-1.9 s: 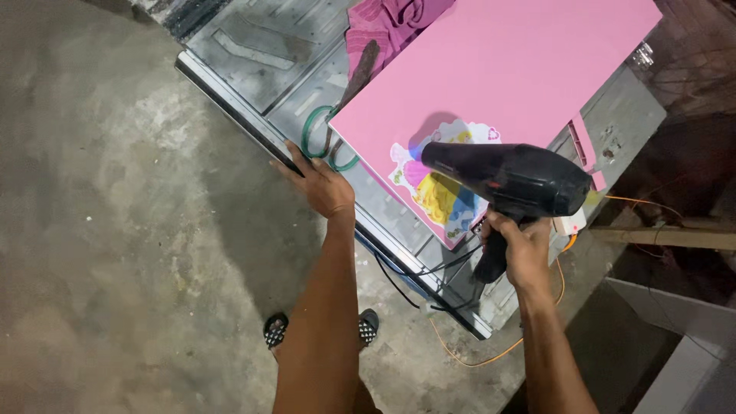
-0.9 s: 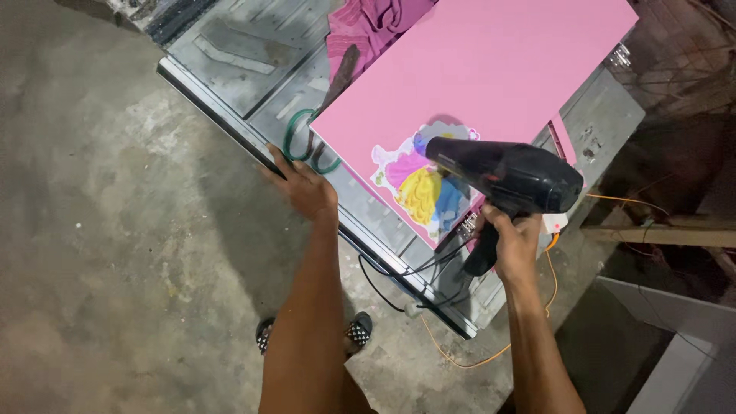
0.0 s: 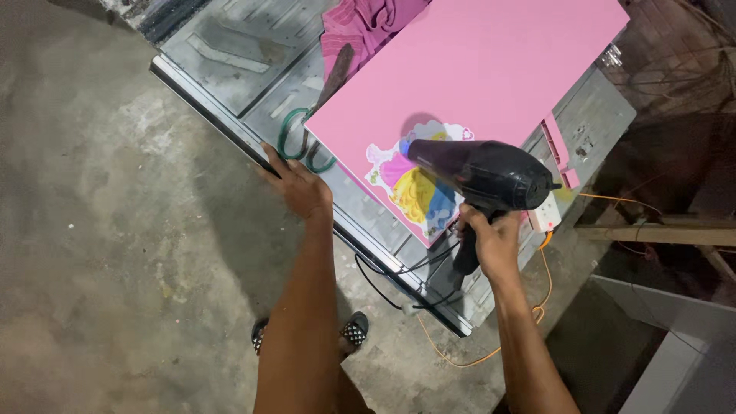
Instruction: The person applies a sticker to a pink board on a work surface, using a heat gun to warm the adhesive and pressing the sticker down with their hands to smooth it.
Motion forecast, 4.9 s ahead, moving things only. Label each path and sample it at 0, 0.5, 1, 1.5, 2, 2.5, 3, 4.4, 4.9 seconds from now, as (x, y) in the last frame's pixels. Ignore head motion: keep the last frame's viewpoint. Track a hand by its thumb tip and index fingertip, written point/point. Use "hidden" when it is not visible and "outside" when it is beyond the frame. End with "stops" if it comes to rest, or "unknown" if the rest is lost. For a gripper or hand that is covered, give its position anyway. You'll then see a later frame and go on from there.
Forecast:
black hair dryer: (492, 178) (476, 185) (511, 172) (529, 144) (527, 161) (576, 198) (550, 233) (497, 242) (465, 266)
left hand: (289, 162)/(261, 144) (288, 160)/(261, 143) (288, 162)/(260, 144) (290, 161)/(261, 142) (288, 162)/(260, 144) (333, 150)/(304, 129) (430, 130)/(400, 60) (422, 128)/(399, 55) (429, 122)/(400, 51)
right hand: (460, 205)/(462, 216) (447, 213)/(450, 224) (476, 199)/(485, 197) (496, 172)/(521, 164) (493, 186)/(516, 173) (533, 215)/(549, 206) (511, 238)/(521, 243) (463, 254)/(482, 245) (435, 278)/(440, 277)

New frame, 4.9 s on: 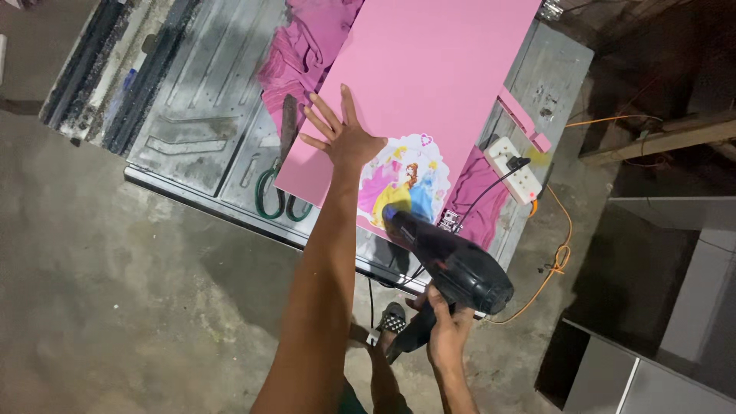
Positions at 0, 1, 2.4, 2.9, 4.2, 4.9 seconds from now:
black hair dryer: (454, 271) (513, 225) (662, 372) (306, 275) (215, 68) (214, 66)
left hand: (388, 139)/(339, 85) (371, 150)/(338, 86) outside/(391, 412) (315, 367)/(309, 325) (234, 139)/(207, 130) (339, 152)/(322, 119)
right hand: (430, 290)/(435, 287) (486, 244)/(495, 236) (653, 393)/(607, 369) (313, 330)/(318, 315) (387, 150)/(400, 168) (379, 174)/(389, 149)

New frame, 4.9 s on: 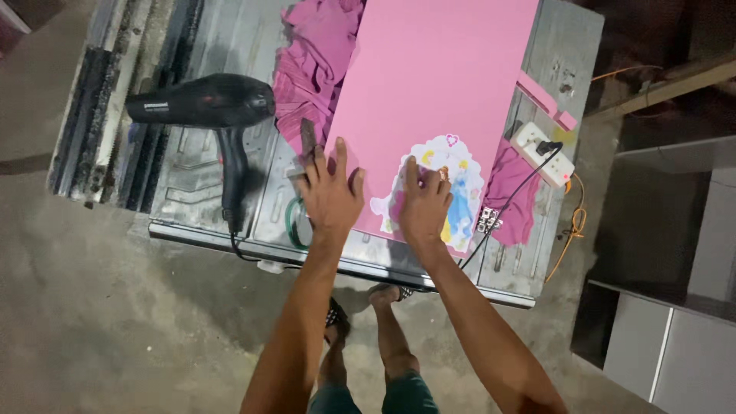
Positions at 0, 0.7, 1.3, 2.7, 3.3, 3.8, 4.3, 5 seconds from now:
green-handled scissors: (307, 173) (307, 173) (304, 183) (270, 191) stops
left hand: (362, 171)/(340, 140) (331, 208)/(306, 163) (307, 249)/(308, 186) (338, 197)/(333, 167) stops
right hand: (406, 185)/(413, 158) (401, 190)/(413, 147) (360, 233)/(372, 182) (397, 186)/(401, 161) (412, 188)/(412, 166) (423, 169)/(430, 141) (404, 185)/(410, 157) (388, 179)/(401, 153)

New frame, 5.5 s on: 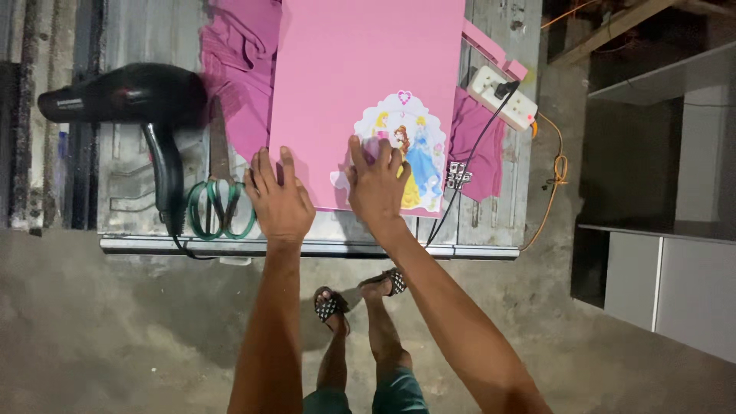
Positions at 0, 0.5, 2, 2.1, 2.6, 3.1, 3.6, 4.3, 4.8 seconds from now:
left hand: (297, 181)/(285, 149) (296, 177)/(286, 146) (294, 176)/(283, 150) (295, 176)/(285, 148) (295, 176)/(283, 148) (297, 178)/(286, 148) (295, 178)/(285, 150) (308, 196)/(296, 165) (324, 179)/(313, 147)
right hand: (348, 170)/(354, 140) (425, 187)/(436, 160) (424, 208)/(435, 184) (425, 196)/(435, 172) (416, 187)/(432, 158) (411, 204)/(431, 177) (418, 245)/(433, 216) (387, 239)/(404, 214) (415, 242)/(438, 219)

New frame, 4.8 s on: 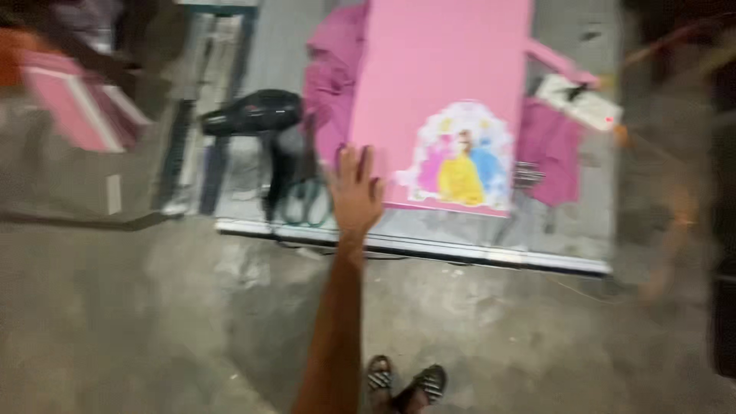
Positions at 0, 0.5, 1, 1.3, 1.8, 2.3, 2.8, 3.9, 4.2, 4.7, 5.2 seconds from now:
left hand: (383, 177)/(372, 148) (494, 195)/(485, 132) (507, 173)/(495, 114) (498, 182)/(495, 118) (494, 181)/(495, 117) (494, 180)/(491, 120) (497, 177)/(492, 117) (490, 185)/(491, 119) (487, 183)/(483, 118) (484, 178)/(486, 118) (491, 183)/(486, 117)
right hand: (471, 234)/(497, 213) (545, 211)/(582, 195) stops

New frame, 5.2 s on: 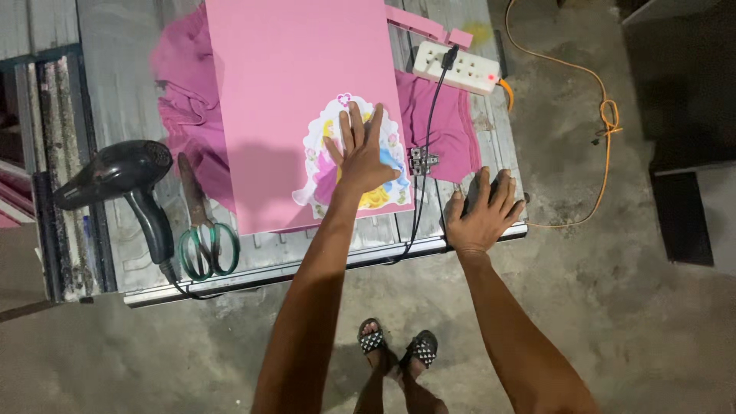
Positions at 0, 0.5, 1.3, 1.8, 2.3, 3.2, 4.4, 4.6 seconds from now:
left hand: (401, 174)/(378, 107) (403, 172)/(377, 106) (399, 166)/(375, 106) (393, 156)/(371, 104) (400, 178)/(376, 111) (385, 178)/(319, 136) (417, 195)/(350, 139) (404, 204)/(333, 152)

